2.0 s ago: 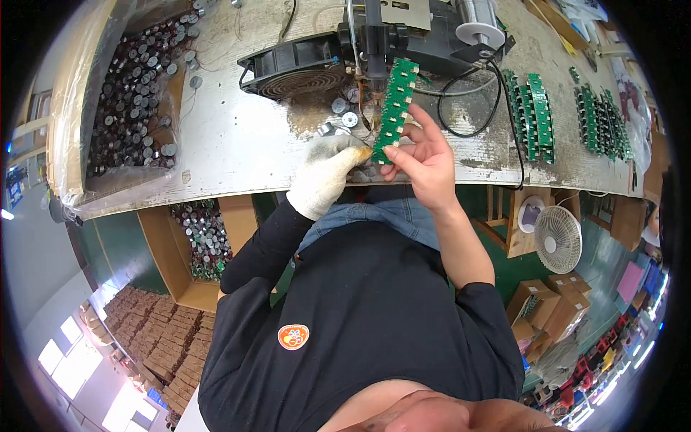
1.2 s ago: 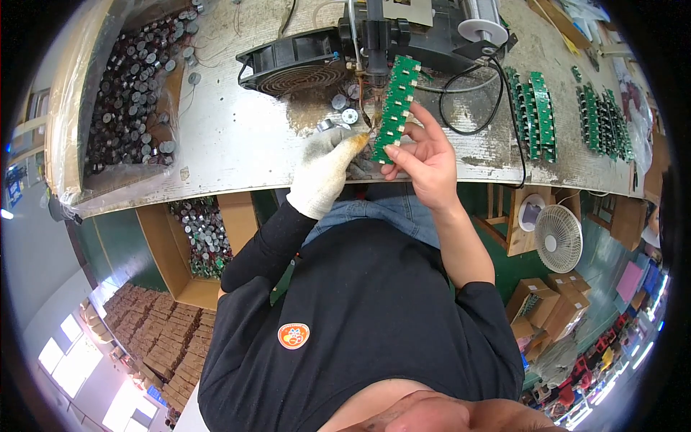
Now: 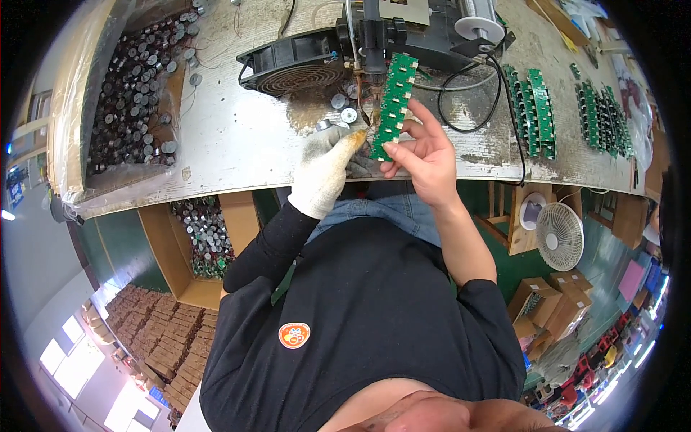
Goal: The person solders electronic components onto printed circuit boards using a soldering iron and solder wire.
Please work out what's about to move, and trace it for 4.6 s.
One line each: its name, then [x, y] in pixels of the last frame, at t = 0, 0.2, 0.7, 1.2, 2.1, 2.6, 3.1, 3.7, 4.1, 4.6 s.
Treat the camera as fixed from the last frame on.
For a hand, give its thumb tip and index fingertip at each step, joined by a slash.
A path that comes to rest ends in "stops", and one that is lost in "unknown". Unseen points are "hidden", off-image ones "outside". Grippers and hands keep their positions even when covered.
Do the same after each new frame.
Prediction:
green circuit board strip with wired buzzers: [394, 109] [394, 109] [396, 106] [402, 104] [400, 104] [405, 106] [413, 113] [402, 109] [398, 110] [398, 104]
small round silver buzzer with wires: [195, 80] [195, 80] [195, 80] [195, 80] [210, 65] [215, 107] [202, 111] [296, 132] hidden hidden
left hand: [356, 133]/[367, 140] [357, 136]/[367, 141] [323, 145]/[314, 116] [202, 97]/[188, 95] [211, 75]/[206, 80] [206, 110]/[203, 106] [198, 100]/[173, 90] [291, 135]/[288, 124] [339, 151]/[338, 141] [359, 145]/[363, 146]

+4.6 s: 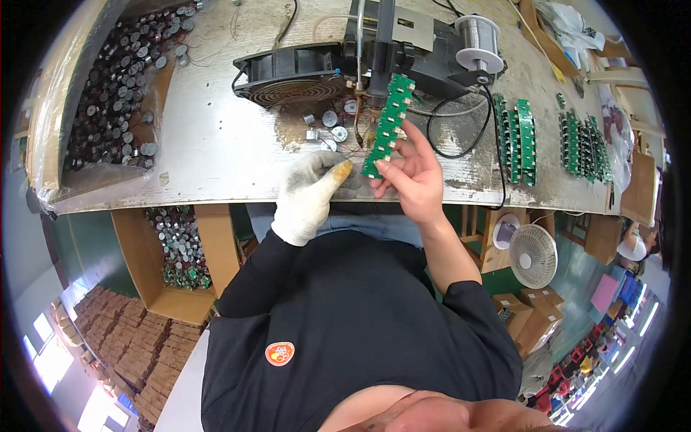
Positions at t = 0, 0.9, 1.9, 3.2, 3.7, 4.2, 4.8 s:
green circuit board strip with wired buzzers: [389, 126] [397, 118] [398, 114] [394, 118] [394, 121] [382, 211] [224, 237]
left hand: [347, 165]/[350, 166] [344, 155]/[345, 156] [345, 154]/[347, 151] [352, 158]/[355, 163] [353, 161]/[357, 161] [358, 209]/[351, 198] [258, 231]/[247, 207]
right hand: [383, 165]/[398, 120] [387, 157]/[408, 110] [388, 154]/[407, 107] [386, 158]/[404, 110] [385, 161]/[403, 113] [374, 245]/[387, 200] [274, 211]/[268, 208]

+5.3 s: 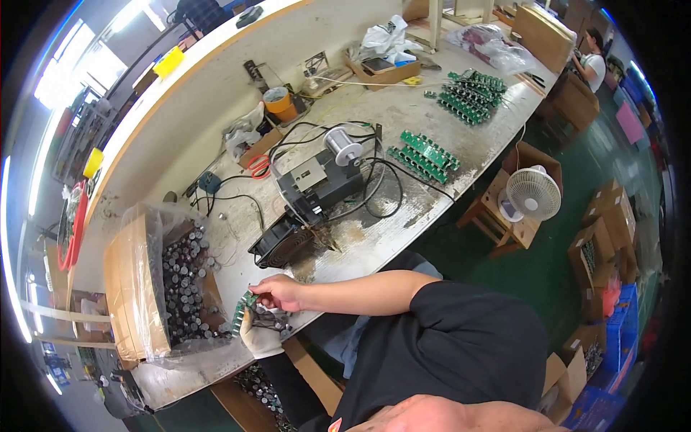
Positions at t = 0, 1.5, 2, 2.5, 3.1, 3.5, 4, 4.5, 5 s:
green circuit board strip with wired buzzers: [243, 311] [237, 301] [243, 296] [247, 296] [248, 297] [255, 294] [253, 299] [234, 395] hidden
left hand: [245, 309]/[253, 298] [237, 314]/[236, 303] [240, 312]/[237, 304] [244, 317]/[238, 307] [248, 320]/[244, 310] [255, 313]/[252, 303] [260, 315]/[259, 296] [240, 390]/[232, 393] [291, 356]/[275, 362]
right hand: [248, 286]/[255, 295] [237, 295]/[241, 290] [245, 293]/[245, 284] [244, 299]/[247, 285] [243, 305]/[244, 290] [252, 301]/[248, 290] [270, 335]/[249, 304] [363, 340]/[348, 334] [431, 226]/[425, 208]

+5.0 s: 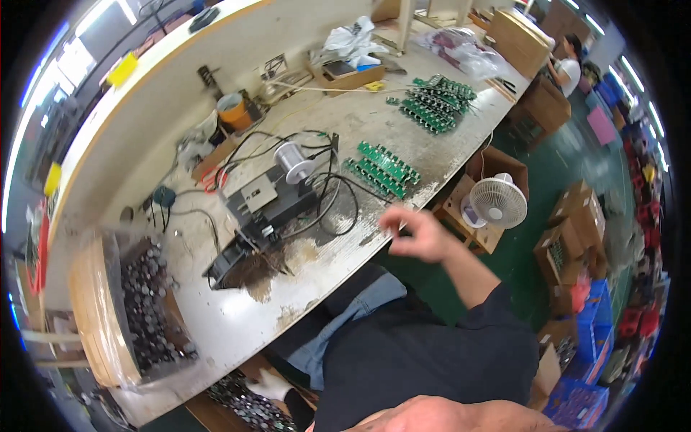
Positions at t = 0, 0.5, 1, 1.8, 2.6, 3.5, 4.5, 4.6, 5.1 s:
white paper tissue: [363, 26] [363, 26] [367, 29] [426, 187] [515, 300] [503, 313] [506, 306] [511, 306] [417, 220]
left hand: [259, 370]/[245, 377] [285, 366]/[269, 369] [341, 332]/[334, 327] [414, 192]/[415, 189] [443, 351]/[446, 341] [405, 305]/[415, 305] [397, 267]/[404, 262] [409, 260]/[415, 254] [398, 247]/[396, 235]
right hand: [389, 249]/[383, 230] [366, 63]/[364, 57] [373, 36]/[374, 33] [426, 194]/[431, 167] [539, 295]/[546, 280] [504, 328]/[515, 303] [508, 322]/[507, 313] [511, 320]/[502, 316] [432, 241]/[412, 225]

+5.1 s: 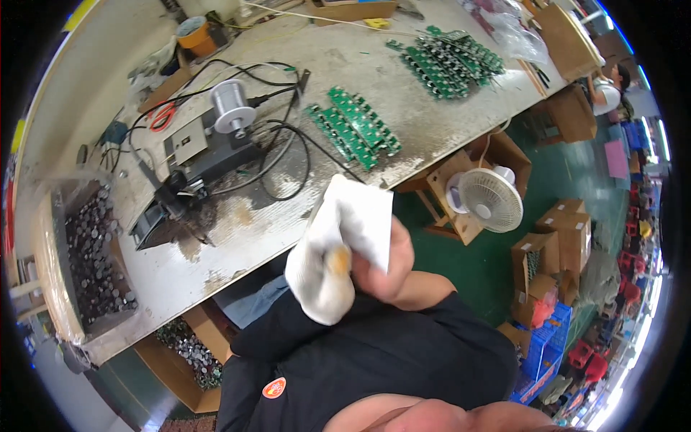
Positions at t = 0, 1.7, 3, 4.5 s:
white paper tissue: [358, 218] [381, 242] [464, 262] hidden
green circuit board strip: [365, 120] [365, 120] [365, 120] [377, 103]
left hand: [328, 242]/[333, 221] [366, 272]/[362, 249] [344, 251]/[340, 245] [154, 283]/[145, 284]
right hand: [380, 242]/[357, 214] [411, 261]/[401, 240] [477, 249]/[468, 254] [388, 109]/[396, 106]

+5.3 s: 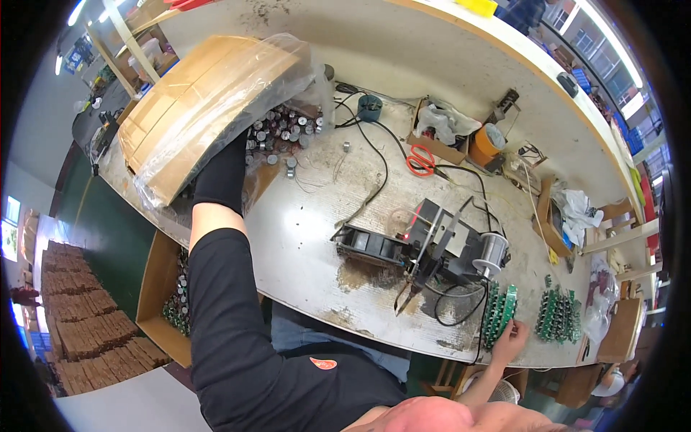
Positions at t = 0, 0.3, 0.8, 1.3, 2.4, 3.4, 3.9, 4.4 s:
green circuit board strip: [509, 311] [510, 309] [510, 307] [510, 306] [510, 298] [508, 303] [510, 303] [522, 303]
bunch of silver buzzers with red wires: [279, 130] [279, 133] [286, 138] [263, 155] [284, 180] [277, 190] [282, 201] [282, 201]
left hand: [284, 111]/[269, 98] [288, 115]/[274, 104] [298, 128]/[281, 123] [303, 179]/[281, 178] [275, 134]/[252, 129] [291, 187]/[267, 187] [260, 180]/[253, 172] [246, 164]/[245, 158]
right hand: [512, 322]/[512, 323] [513, 321]/[514, 322] [514, 318]/[514, 319] [513, 317]/[514, 317] [516, 309]/[518, 308] [513, 314]/[514, 313] [515, 314]/[516, 312] [524, 315]/[525, 314]

